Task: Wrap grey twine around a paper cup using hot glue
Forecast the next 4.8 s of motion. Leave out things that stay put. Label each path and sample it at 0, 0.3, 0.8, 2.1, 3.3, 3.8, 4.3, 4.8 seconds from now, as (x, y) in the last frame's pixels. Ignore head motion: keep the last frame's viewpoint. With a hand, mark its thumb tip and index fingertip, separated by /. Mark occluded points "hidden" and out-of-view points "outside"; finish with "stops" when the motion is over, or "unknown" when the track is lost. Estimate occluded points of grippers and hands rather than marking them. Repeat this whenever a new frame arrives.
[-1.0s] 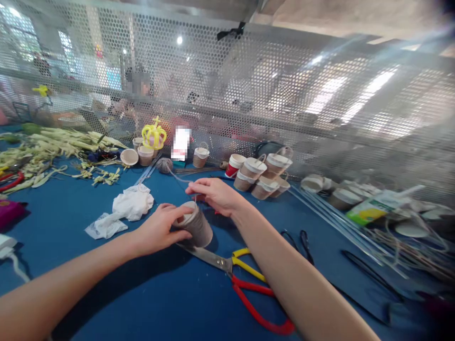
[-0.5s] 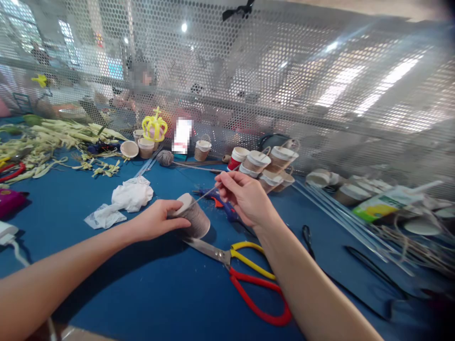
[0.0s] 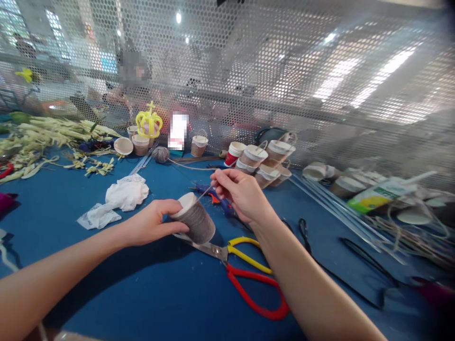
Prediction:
twine-wrapped paper cup: (196, 220) (199, 223) (202, 225) (186, 207) (185, 210) (188, 209) (185, 207) (186, 199)
grey twine strand: (205, 191) (205, 193) (194, 181) (177, 168) stops
left hand: (188, 225)/(183, 227) (190, 229)/(189, 232) (193, 233)/(192, 234) (189, 202)/(191, 196) (178, 200)/(188, 192) (179, 199)/(190, 193) (176, 189)/(187, 194) (193, 219)/(193, 204)
right hand: (214, 170)/(212, 179) (209, 174)/(208, 182) (198, 185)/(199, 193) (190, 214)/(186, 202) (193, 217)/(185, 203) (200, 209)/(189, 202) (189, 219)/(187, 206) (196, 212)/(191, 202)

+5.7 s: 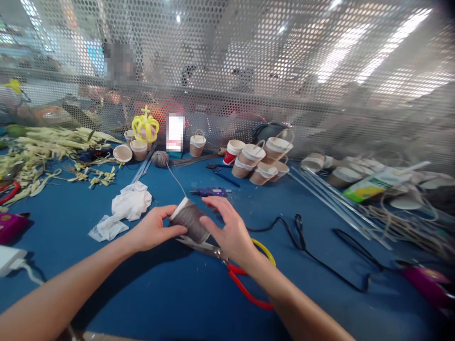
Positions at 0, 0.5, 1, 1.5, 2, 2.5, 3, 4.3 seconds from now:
twine-wrapped paper cup: (191, 221) (195, 236) (196, 243) (194, 237) (192, 220) stops
blue hot glue gun: (215, 193) (215, 193) (215, 193) (215, 193) (220, 193) (224, 215) (220, 223) (223, 225)
grey twine strand: (178, 185) (184, 197) (187, 200) (171, 186) stops
left hand: (188, 227)/(190, 223) (189, 241)/(196, 237) (192, 238)/(196, 243) (188, 229)/(188, 233) (186, 222)/(182, 228) (185, 223)/(188, 218) (186, 224)/(192, 212) (185, 226)/(189, 210)
right hand: (199, 219)/(198, 201) (204, 217)/(199, 223) (202, 210)/(200, 215) (211, 188)/(207, 184) (223, 203)/(224, 195) (215, 224)/(212, 224) (214, 232)/(213, 229) (219, 234)/(216, 229)

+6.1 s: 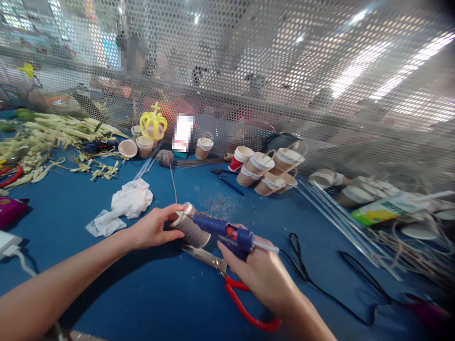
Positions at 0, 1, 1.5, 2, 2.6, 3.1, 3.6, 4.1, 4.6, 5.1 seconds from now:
blue hot glue gun: (228, 233) (233, 226) (227, 237) (228, 236) (233, 224) (233, 230) (232, 233) (238, 234) (236, 196) (225, 201)
right hand: (221, 239)/(221, 238) (224, 234)/(225, 239) (221, 242)/(219, 240) (222, 242)/(221, 242) (225, 232)/(230, 241) (225, 237)/(226, 242) (222, 241)/(222, 240) (225, 242)/(228, 243) (232, 197)/(229, 205) (208, 193)/(206, 199)

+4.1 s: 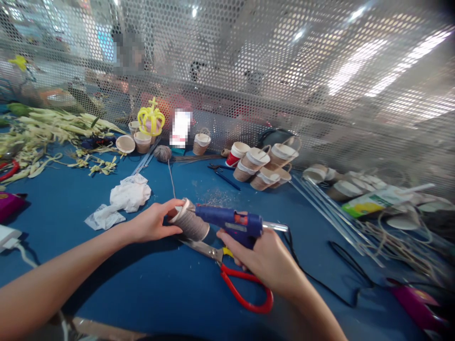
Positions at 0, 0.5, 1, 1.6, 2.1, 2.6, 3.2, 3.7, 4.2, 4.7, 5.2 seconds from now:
twine-wrapped paper cup: (191, 222) (190, 221) (192, 222) (191, 222) (187, 225) (182, 235) (181, 240) (180, 251) (183, 251) (185, 249) (183, 243)
blue hot glue gun: (233, 223) (233, 190) (224, 196) stops
grey twine strand: (173, 183) (173, 183) (173, 183) (175, 189) (179, 190) (187, 183) (190, 190) (183, 193) stops
left hand: (181, 229)/(188, 205) (180, 228)/(187, 206) (179, 230)/(190, 210) (179, 227)/(191, 212) (178, 223)/(187, 205) (173, 227)/(184, 206) (170, 230)/(185, 204) (165, 236)/(184, 208) (166, 238)/(185, 212) (168, 237)/(184, 217) (174, 238)/(187, 218)
right hand: (222, 232)/(224, 234) (229, 191)/(226, 199) (205, 187)/(204, 193) (192, 203)/(189, 207) (192, 199)/(195, 204) (198, 196)/(196, 201) (203, 210)/(203, 216) (202, 222)/(206, 226) (207, 227)/(212, 227) (210, 229)/(215, 224) (205, 226)/(201, 224)

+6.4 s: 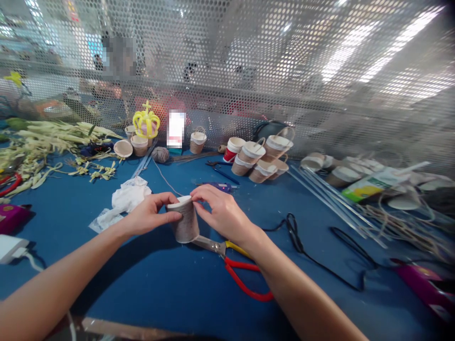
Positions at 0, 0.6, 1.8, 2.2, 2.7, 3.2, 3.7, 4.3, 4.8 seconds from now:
twine-wrapped paper cup: (185, 220) (184, 222) (184, 220) (184, 221) (182, 218) (188, 214) (188, 211) (185, 208) (184, 206)
blue hot glue gun: (220, 189) (220, 189) (220, 189) (220, 189) (220, 189) (220, 189) (220, 188) (220, 187) (231, 176)
grey twine strand: (170, 186) (170, 185) (170, 186) (170, 185) (169, 183) (177, 182) (170, 178) (153, 174) (153, 174)
left hand: (182, 214)/(178, 212) (181, 216)/(178, 213) (182, 215)/(179, 214) (182, 215)/(180, 215) (181, 210)/(178, 213) (185, 217)/(182, 219) (183, 212)/(180, 215) (179, 203)/(175, 208) (178, 206)/(175, 210)
right hand: (197, 203)/(192, 206) (193, 208)/(186, 196) (189, 204)/(186, 200) (190, 205)/(187, 205) (189, 207)/(183, 202) (190, 188)/(193, 199) (170, 176)/(172, 179) (222, 190)/(229, 192) (224, 190)/(228, 193)

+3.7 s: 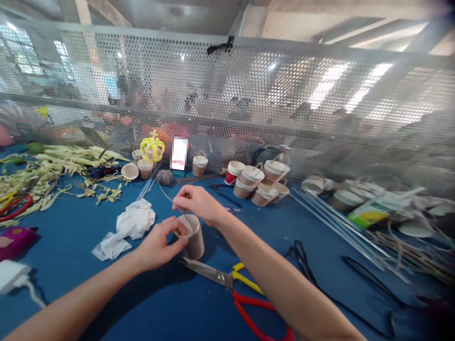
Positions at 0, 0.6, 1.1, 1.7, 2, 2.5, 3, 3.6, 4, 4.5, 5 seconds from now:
blue hot glue gun: (223, 215) (222, 212) (232, 201) (221, 237) (220, 239) (218, 243) (224, 238) (223, 238) (224, 240) (224, 236) (227, 235)
grey twine strand: (173, 202) (157, 198) stops
left hand: (187, 238)/(184, 241) (183, 228)/(178, 233) (182, 231)/(178, 235) (183, 231)/(181, 235) (183, 231)/(181, 236) (184, 232)/(181, 236) (181, 233)/(180, 236) stops
right hand: (174, 201)/(176, 204) (225, 214)/(231, 217) (227, 215)/(230, 218) (214, 240)/(212, 245) unknown

